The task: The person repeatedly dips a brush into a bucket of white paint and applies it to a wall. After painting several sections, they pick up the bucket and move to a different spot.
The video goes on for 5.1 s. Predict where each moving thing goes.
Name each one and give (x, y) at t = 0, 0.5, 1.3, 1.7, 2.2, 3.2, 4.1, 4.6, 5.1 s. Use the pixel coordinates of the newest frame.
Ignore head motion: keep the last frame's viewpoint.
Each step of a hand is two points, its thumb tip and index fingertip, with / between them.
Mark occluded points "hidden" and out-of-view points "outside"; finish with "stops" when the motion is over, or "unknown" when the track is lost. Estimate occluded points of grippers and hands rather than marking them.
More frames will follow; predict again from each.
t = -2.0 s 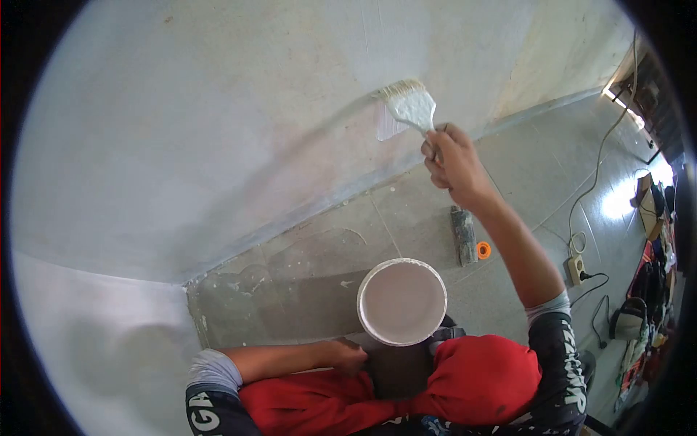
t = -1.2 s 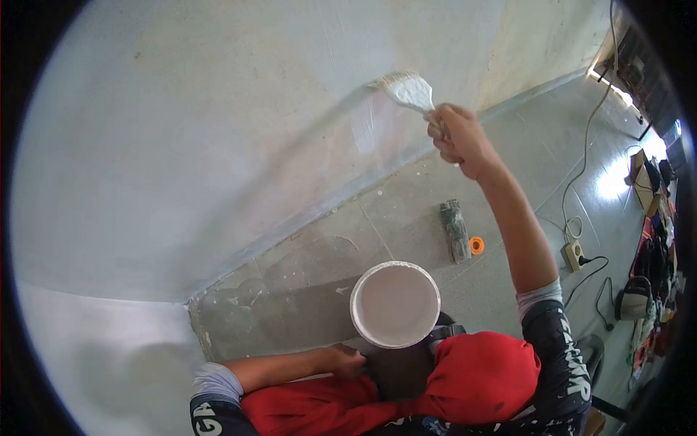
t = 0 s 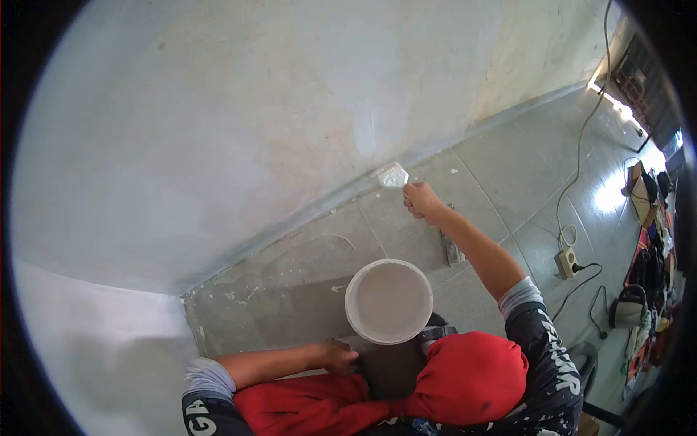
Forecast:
wide white paintbrush: (394, 177) (375, 134) (349, 123) (348, 146) (352, 167) (391, 184) (417, 144) (417, 143) (442, 59)
left hand: (347, 365)/(345, 358) (342, 368)/(342, 360) (340, 366)/(341, 360) (340, 368)/(340, 362) (339, 365)/(338, 361) (323, 378)/(322, 378) (319, 386)/(316, 385) (319, 382)/(322, 377) (321, 382)/(319, 379)
right hand: (405, 186)/(407, 194) (389, 157)/(389, 168) (361, 148)/(363, 161) (358, 162)/(362, 172) (361, 184)/(363, 192) (400, 192)/(401, 203) (428, 154)/(430, 165) (428, 159)/(431, 169) (463, 80)/(460, 93)

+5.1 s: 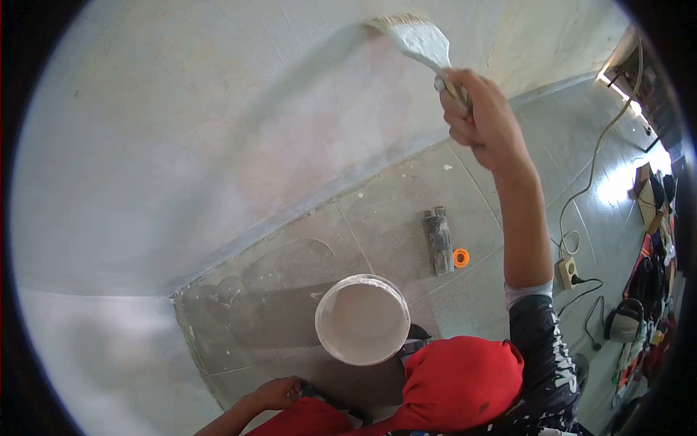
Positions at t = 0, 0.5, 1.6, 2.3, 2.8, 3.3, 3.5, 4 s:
wide white paintbrush: (423, 44) (422, 134) (510, 38) (460, 58) (409, 164) (402, 121) (402, 172) (404, 81)
right hand: (453, 72)/(448, 91) (436, 151)/(439, 164) (514, 40)/(497, 39) (475, 90)/(472, 107) (419, 176)/(422, 188) (413, 144)/(412, 159) (410, 180)/(412, 192) (421, 106)/(412, 125)

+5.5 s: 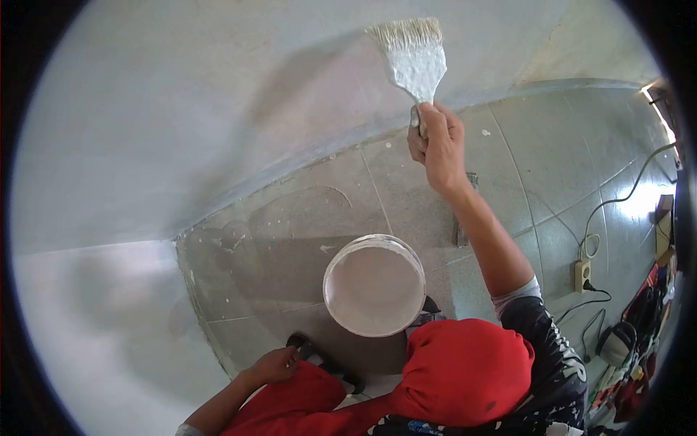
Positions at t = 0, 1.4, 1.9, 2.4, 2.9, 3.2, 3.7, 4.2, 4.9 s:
wide white paintbrush: (416, 68) (376, 88) (463, 148) (468, 167) (421, 212) (337, 276) (307, 316) (311, 296) (315, 291)
white paint bucket: (375, 286) (375, 286) (375, 286) (376, 283) (380, 283) (348, 290) (332, 292) stops
left hand: (295, 361)/(296, 357) (303, 350)/(303, 342) (328, 324)/(332, 317) (332, 313)/(334, 313) (333, 312)/(336, 310) (300, 307)/(299, 308) (287, 312)/(291, 314) (272, 340)/(271, 335) (271, 343)/(271, 339)
right hand: (421, 106)/(414, 128) (402, 118)/(404, 143) (477, 176)/(474, 194) (483, 196)/(477, 215) (443, 252)/(440, 270) (363, 318)/(379, 337) (313, 324)/(336, 318) (328, 303)/(320, 284) (333, 299)/(326, 281)

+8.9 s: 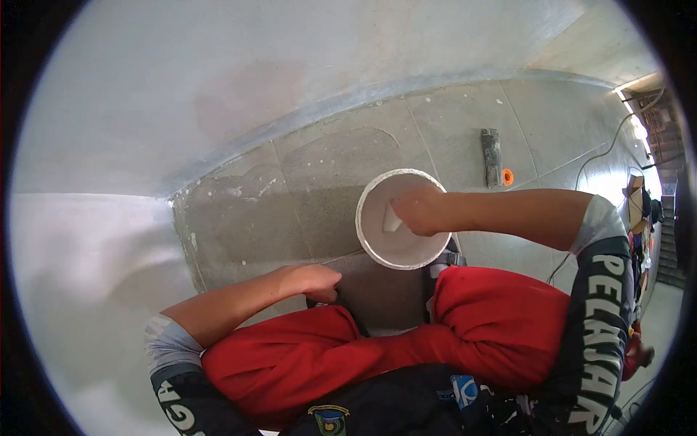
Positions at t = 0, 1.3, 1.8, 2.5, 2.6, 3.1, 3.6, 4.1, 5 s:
wide white paintbrush: (392, 216) (429, 193) (430, 188) (418, 143) (425, 105) (430, 4) outside hidden hidden
white paint bucket: (404, 219) (404, 219) (403, 220) (389, 229) (382, 233) stops
left hand: (330, 295)/(322, 291) (333, 291)/(323, 288) (365, 243)/(368, 250) (344, 242)/(341, 251) (329, 248)/(329, 256) (324, 286)/(310, 283) (328, 285)/(317, 273) stops
right hand: (413, 216)/(408, 211) (462, 181)/(474, 200) (461, 176)/(472, 197) (451, 148)/(459, 167) (451, 127)/(453, 145) (445, 33)/(447, 52) outside/(461, 10) unknown

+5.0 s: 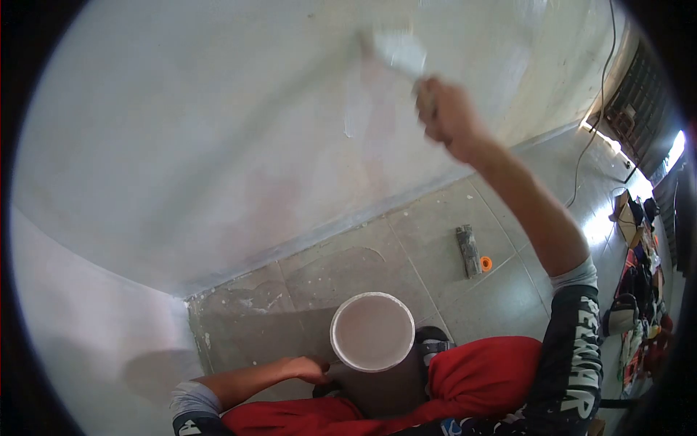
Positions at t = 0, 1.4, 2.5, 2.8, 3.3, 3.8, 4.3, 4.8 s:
wide white paintbrush: (401, 52) (415, 20) (370, 331) (361, 334) (360, 333) (366, 321) (407, 260) (313, 43)
left hand: (332, 377)/(323, 371) (331, 377)/(323, 371) (327, 378)/(321, 374) (321, 379)/(321, 376) (324, 378)/(320, 375) (323, 379)/(320, 376) (325, 376)/(321, 374) (341, 384)/(334, 382)
right hand: (427, 81)/(423, 95) (446, 40)/(451, 56) (395, 321)/(397, 318) (384, 333)/(374, 327) (382, 332)/(372, 326) (385, 303)/(398, 308) (430, 247)/(440, 267) (356, 90)/(349, 58)

